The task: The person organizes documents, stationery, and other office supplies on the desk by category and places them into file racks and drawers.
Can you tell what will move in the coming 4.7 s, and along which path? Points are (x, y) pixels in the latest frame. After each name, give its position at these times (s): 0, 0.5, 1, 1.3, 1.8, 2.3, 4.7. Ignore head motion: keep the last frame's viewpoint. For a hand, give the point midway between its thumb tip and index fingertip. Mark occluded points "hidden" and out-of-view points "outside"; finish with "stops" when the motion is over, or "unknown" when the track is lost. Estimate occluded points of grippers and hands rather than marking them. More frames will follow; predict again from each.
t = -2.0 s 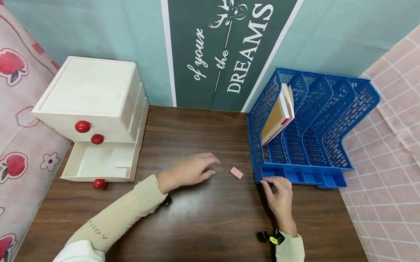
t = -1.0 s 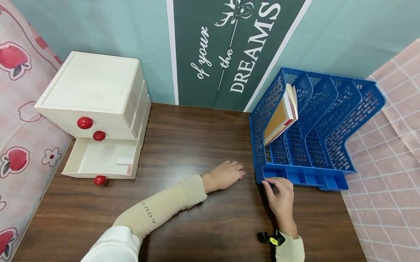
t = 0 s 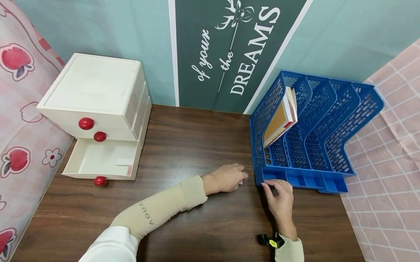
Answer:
pink eraser: hidden hidden hidden hidden (191, 165) (160, 164) (127, 166)
left hand: (247, 184) (245, 184) (230, 184) (216, 176) (194, 167) (164, 165) (128, 174)

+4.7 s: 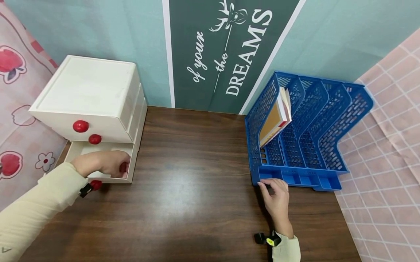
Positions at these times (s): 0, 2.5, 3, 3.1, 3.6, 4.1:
pink eraser: (123, 168) hidden hidden hidden hidden (113, 175)

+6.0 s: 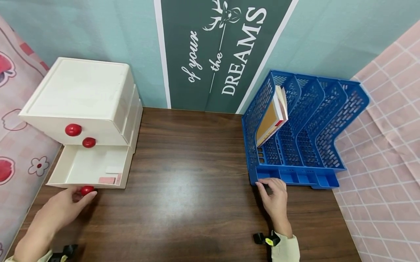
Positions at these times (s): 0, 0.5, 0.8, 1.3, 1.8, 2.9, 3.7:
white drawer with red knob: (89, 168) (89, 168) (89, 168) (90, 166) (91, 164) (96, 154) (98, 152)

